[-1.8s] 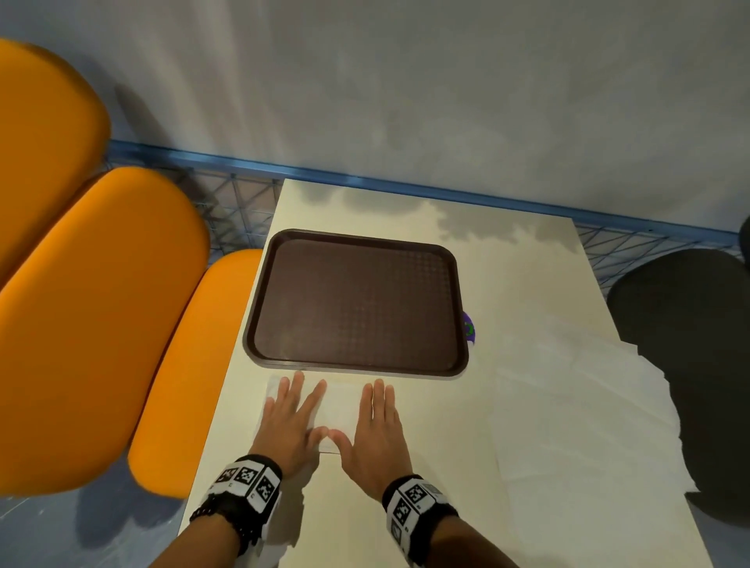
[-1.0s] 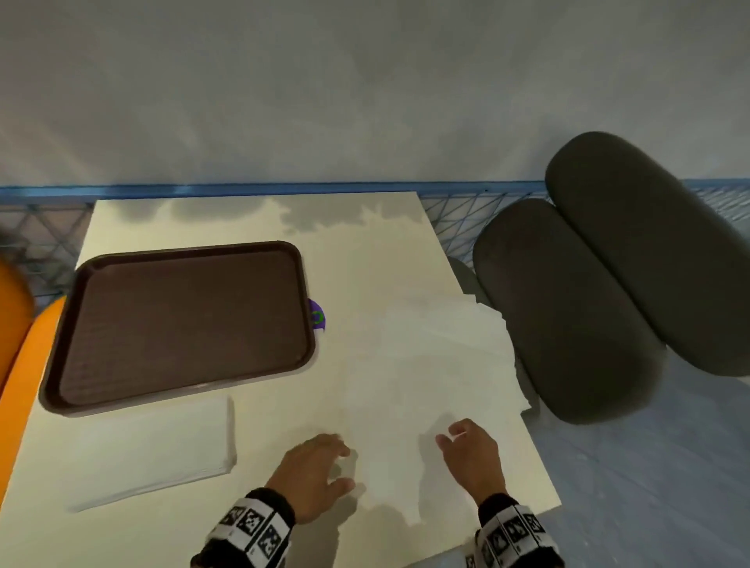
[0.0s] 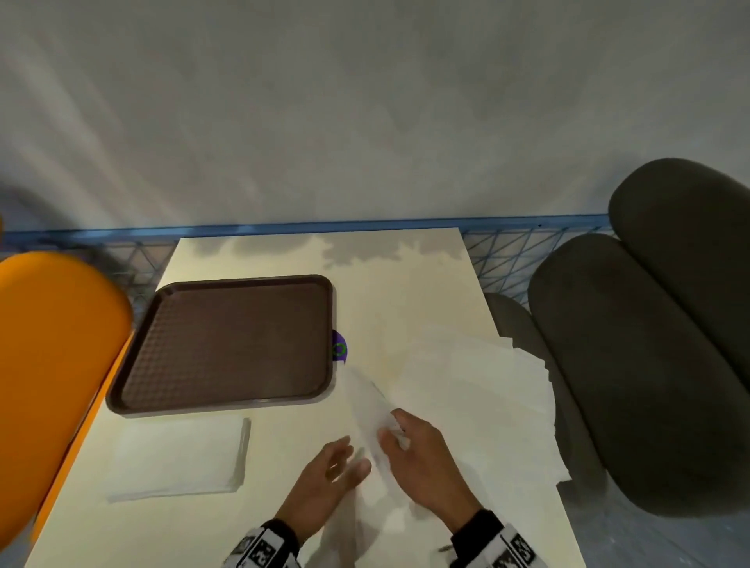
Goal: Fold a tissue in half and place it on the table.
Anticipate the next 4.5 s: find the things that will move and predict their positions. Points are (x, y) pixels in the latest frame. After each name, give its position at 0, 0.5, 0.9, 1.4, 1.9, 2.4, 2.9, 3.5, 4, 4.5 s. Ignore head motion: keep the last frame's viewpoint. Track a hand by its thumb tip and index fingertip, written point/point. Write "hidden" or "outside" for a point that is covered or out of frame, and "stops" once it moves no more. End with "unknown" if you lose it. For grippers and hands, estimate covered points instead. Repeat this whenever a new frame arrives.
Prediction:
white paper tissue: (375, 431) (327, 472) (283, 524) (203, 507) (180, 504) (147, 524) (159, 493) (178, 457) (174, 456) (171, 455)
left hand: (367, 461)/(356, 439) (314, 456)/(330, 445) (277, 490)/(259, 511) (197, 466)/(208, 477) (170, 436)/(176, 442) (151, 466)/(155, 467) (114, 461)/(124, 469) (135, 445)/(123, 463) (153, 439)/(142, 425) (193, 481)/(172, 423)
right hand: (383, 427)/(372, 431) (338, 465)/(334, 451) (301, 469)/(312, 457) (227, 490)/(243, 432) (224, 469)/(248, 499) (191, 511)/(220, 536) (204, 494)/(222, 503) (219, 451)/(233, 462) (201, 439)/(208, 434) (181, 501)/(207, 420)

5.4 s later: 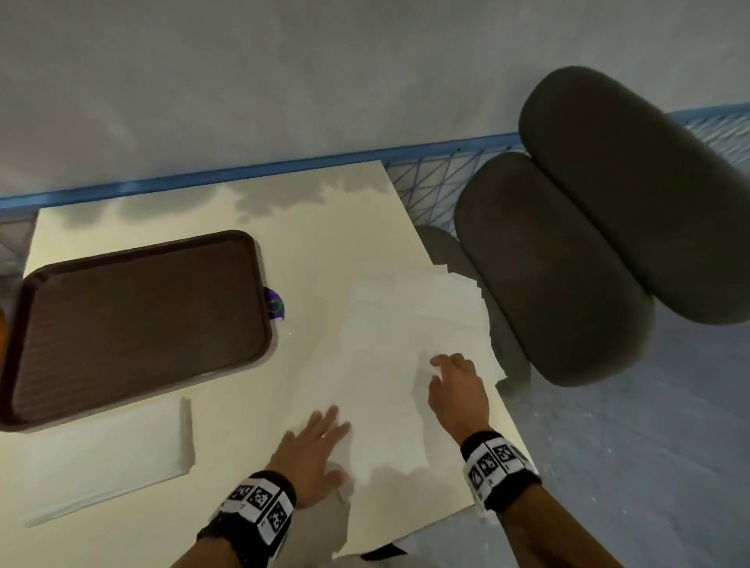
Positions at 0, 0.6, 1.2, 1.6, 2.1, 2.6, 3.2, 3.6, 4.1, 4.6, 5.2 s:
white paper tissue: (381, 416) (386, 393) (325, 427) (296, 491) (184, 533) (141, 480) (146, 509) (93, 518) (110, 455) (91, 460) (91, 460)
left hand: (346, 468)/(348, 420) (353, 462)/(347, 417) (303, 402)/(319, 395) (282, 461)/(252, 487) (197, 471)/(190, 488) (115, 405)/(130, 413) (86, 513)/(123, 406) (27, 499)/(47, 498) (42, 460)/(37, 481) (49, 445)/(25, 433) (123, 460)/(108, 415)
right hand: (437, 378)/(432, 357) (431, 359)/(428, 356) (334, 404)/(323, 397) (270, 443)/(270, 433) (190, 475)/(226, 480) (300, 448)/(320, 464) (144, 478)/(219, 480) (132, 497)/(160, 493) (161, 429)/(167, 430) (119, 427)/(124, 409) (112, 467)/(165, 400)

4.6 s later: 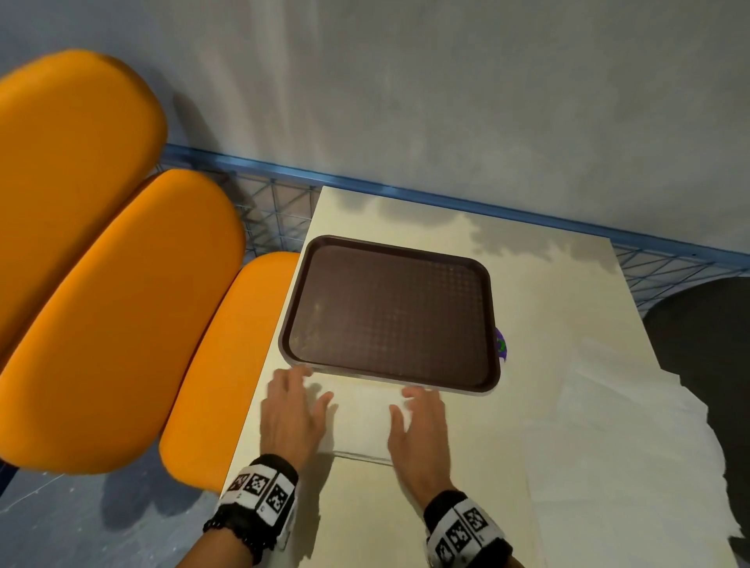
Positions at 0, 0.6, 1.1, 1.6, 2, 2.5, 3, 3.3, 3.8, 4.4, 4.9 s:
white paper tissue: hidden hidden (582, 492) (593, 494) (619, 496) (695, 511) (672, 527) (672, 497) (607, 426) (624, 474) (617, 462)
left hand: (331, 393)/(317, 375) (357, 429)/(353, 383) (548, 510)/(548, 484) (560, 530)/(564, 502) (567, 541)/(560, 510) (644, 481)/(618, 468) (688, 412)/(663, 445) (611, 423)/(622, 424) (526, 411)/(532, 382) (568, 392)/(539, 378) (679, 495)/(649, 399)
right hand: (390, 406)/(396, 391) (361, 434)/(403, 392) (596, 493)/(604, 494) (621, 491)/(642, 501) (642, 479)/(662, 492) (738, 470)/(715, 450) (745, 479)/(740, 484) outside/(740, 472) (686, 456)/(671, 427) (704, 491)/(713, 489) (611, 437)/(587, 456)

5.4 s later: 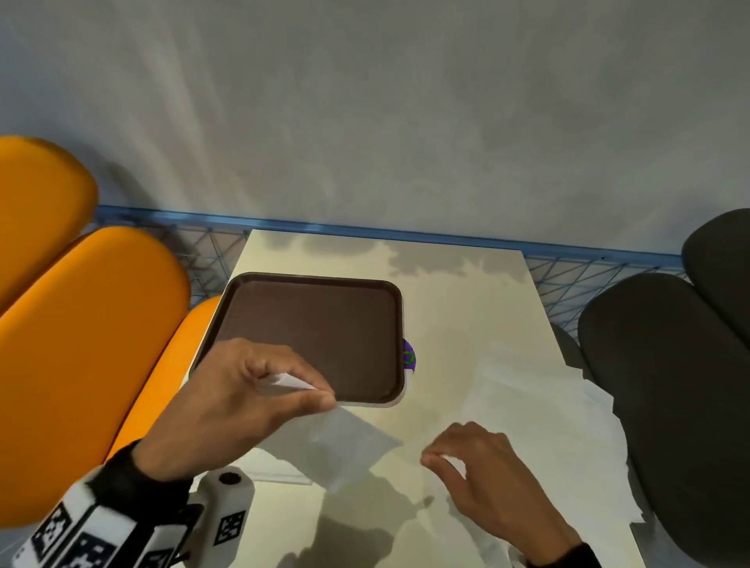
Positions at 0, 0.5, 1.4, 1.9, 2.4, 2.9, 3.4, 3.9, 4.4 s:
white paper tissue: (328, 439) (271, 513) (253, 439) (268, 447) stops
white paper tissue: hidden hidden hidden hidden hidden (514, 496) (514, 496) (528, 521) (467, 464)
left hand: (336, 407)/(336, 404) (258, 501)/(281, 410) (209, 425)/(204, 435) (241, 424)/(241, 402) (264, 455)/(256, 405) (393, 474)/(384, 472) (489, 480)/(461, 452) (517, 496)/(512, 483) (433, 471)/(442, 437)
right hand: (419, 459)/(415, 452) (308, 497)/(332, 514) (301, 431)/(310, 444) (278, 432)/(276, 418) (265, 449)/(305, 414) (459, 492)/(454, 498) outside/(510, 536) (559, 533)/(567, 528) (486, 489)/(475, 472)

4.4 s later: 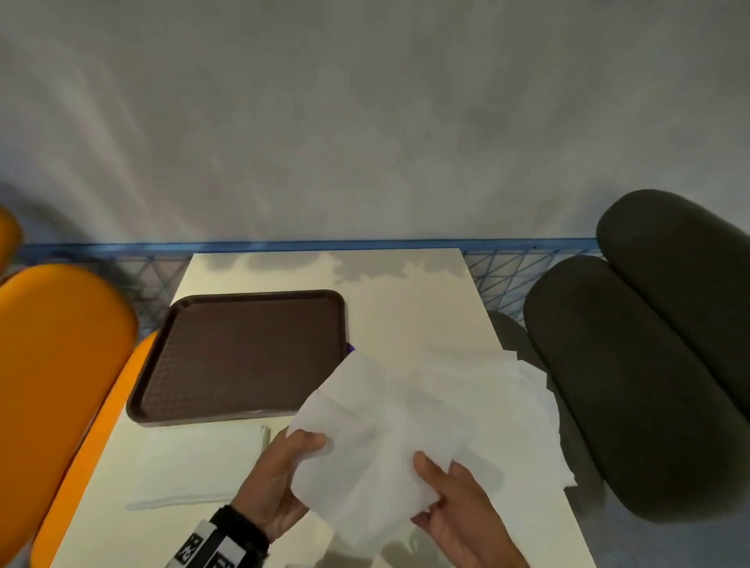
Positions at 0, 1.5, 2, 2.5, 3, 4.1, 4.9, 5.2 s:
white paper tissue: (377, 447) (281, 443) (237, 436) (239, 449) (184, 510) (195, 463) (202, 472) (202, 472)
left hand: (331, 455)/(352, 425) (166, 355)/(207, 382) (253, 414)/(268, 373) (218, 400)/(222, 396) (156, 440)/(157, 439) (150, 451)/(139, 466) (209, 488)/(204, 436) (213, 497)/(203, 433)
right hand: (398, 468)/(397, 457) (393, 433)/(362, 441) (258, 415)/(265, 420) (327, 433)/(333, 453) (228, 492)/(249, 512) (242, 447)/(251, 462) (199, 482)/(227, 439) (197, 475)/(224, 430)

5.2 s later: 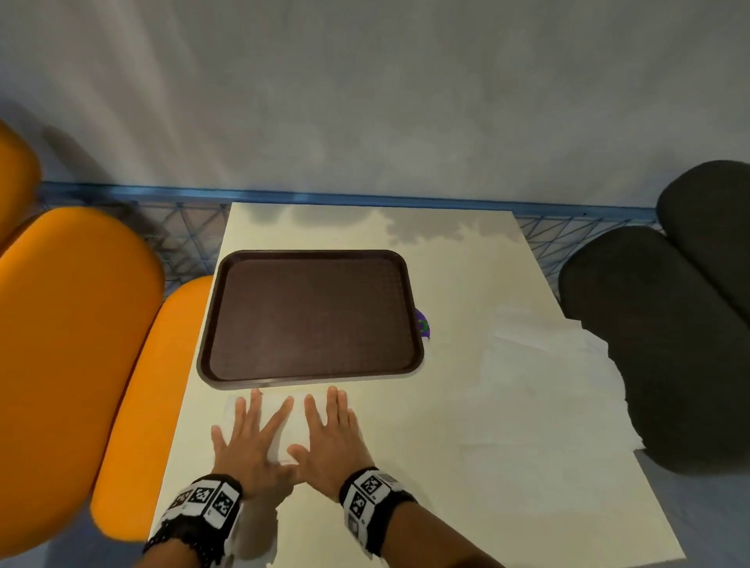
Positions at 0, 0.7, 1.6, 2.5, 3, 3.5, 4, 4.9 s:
white paper tissue: hidden (526, 452) (504, 447) (479, 406) (489, 386) (484, 416) (487, 439) (473, 405)
left hand: (308, 460)/(286, 396) (487, 437)/(453, 447) (464, 445)/(449, 453) (381, 348)/(427, 359) (440, 376)/(440, 350) (384, 356)/(411, 365) (480, 401)/(483, 375) (531, 427)/(515, 424)
right hand: (294, 439)/(311, 395) (536, 483)/(531, 454) (527, 479)/(525, 457) (534, 378)/(520, 385) (555, 407)/(537, 385) (550, 410)/(568, 424) (524, 426)/(492, 391) (500, 450)/(478, 420)

